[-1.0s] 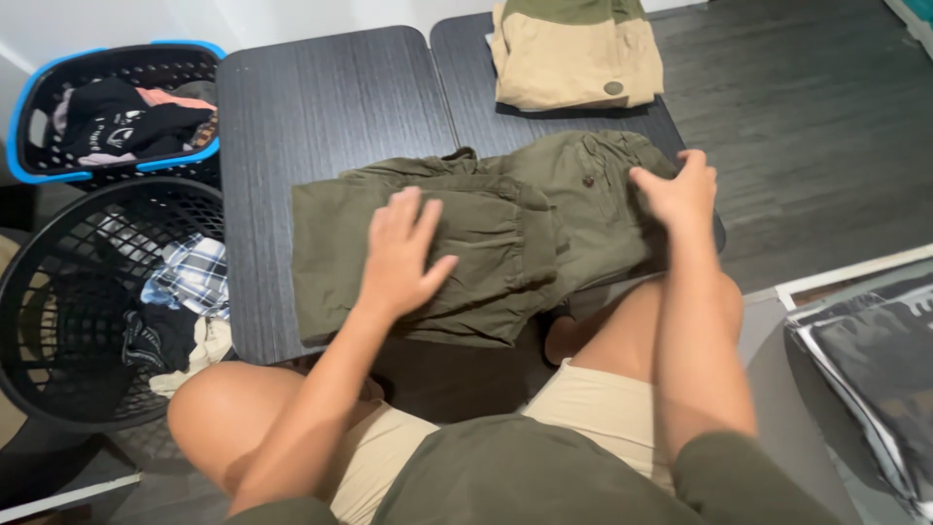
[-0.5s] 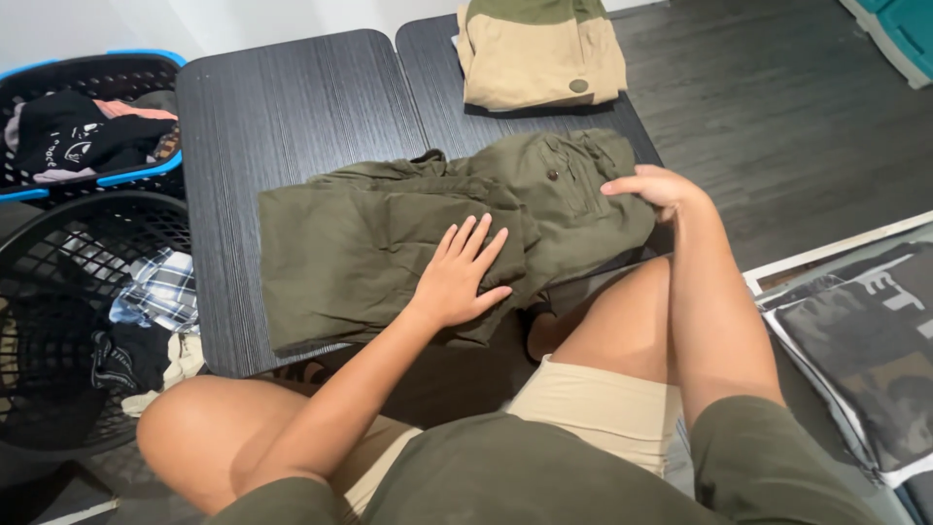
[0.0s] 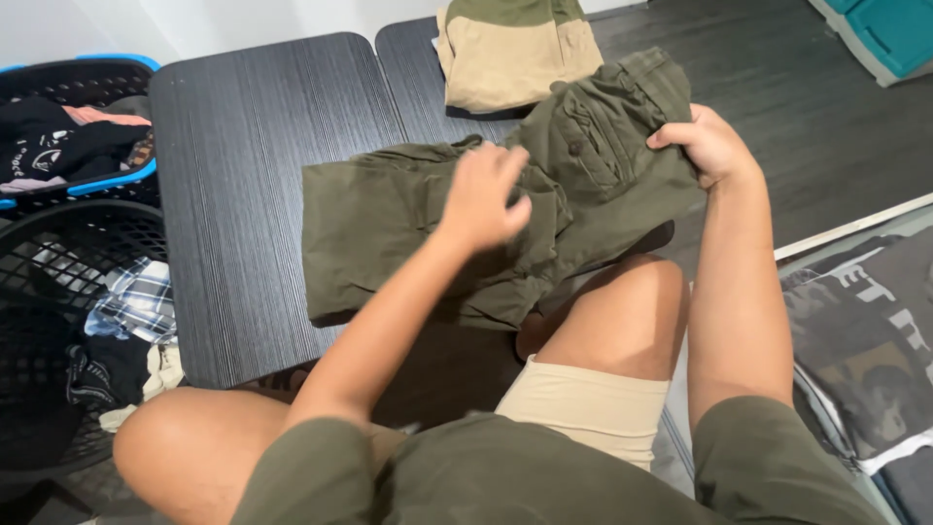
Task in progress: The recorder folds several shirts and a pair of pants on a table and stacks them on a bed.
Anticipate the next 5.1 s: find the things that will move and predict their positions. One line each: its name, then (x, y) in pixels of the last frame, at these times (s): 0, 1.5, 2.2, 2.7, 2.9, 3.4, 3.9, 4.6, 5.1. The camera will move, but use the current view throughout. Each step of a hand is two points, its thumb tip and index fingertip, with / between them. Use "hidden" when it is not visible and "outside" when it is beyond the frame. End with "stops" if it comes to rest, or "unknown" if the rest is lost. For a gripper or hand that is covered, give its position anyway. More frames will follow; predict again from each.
olive green cargo pants: (503, 211) (499, 219) (493, 216) (499, 206) (451, 225) (426, 212) (417, 224) (432, 218) (424, 223)
left hand: (527, 204)/(520, 155) (317, 213)/(282, 204) (459, 228)/(442, 168) (509, 193)/(499, 158) (355, 162)/(409, 156) (334, 226)/(341, 214) (339, 199)/(296, 152) (413, 212)/(400, 175) (383, 298)/(389, 336)
right hand: (656, 141)/(644, 122) (657, 163)/(650, 148) (663, 144)/(654, 126) (587, 55)/(582, 36) (427, 121)/(441, 96) (362, 252)/(356, 219) (444, 235)/(443, 177) (457, 194)/(462, 138) (498, 212)/(500, 213)

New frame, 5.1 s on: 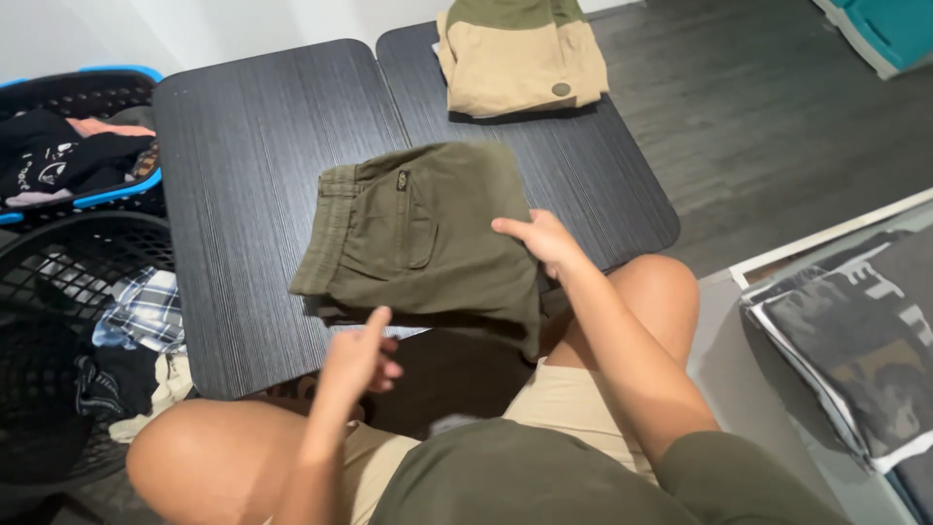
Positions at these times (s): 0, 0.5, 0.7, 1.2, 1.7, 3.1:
olive green cargo pants: (423, 236) (395, 289) (379, 296) (442, 311) (751, 396) outside
left hand: (384, 312)/(392, 349) (354, 305)/(358, 301) (338, 323)/(330, 298) (368, 332)/(385, 289) (661, 335)/(686, 313) outside
right hand: (495, 222)/(497, 223) (540, 259)/(556, 278) (464, 231)/(467, 218) (529, 278)/(502, 268) (844, 457)/(822, 407) outside

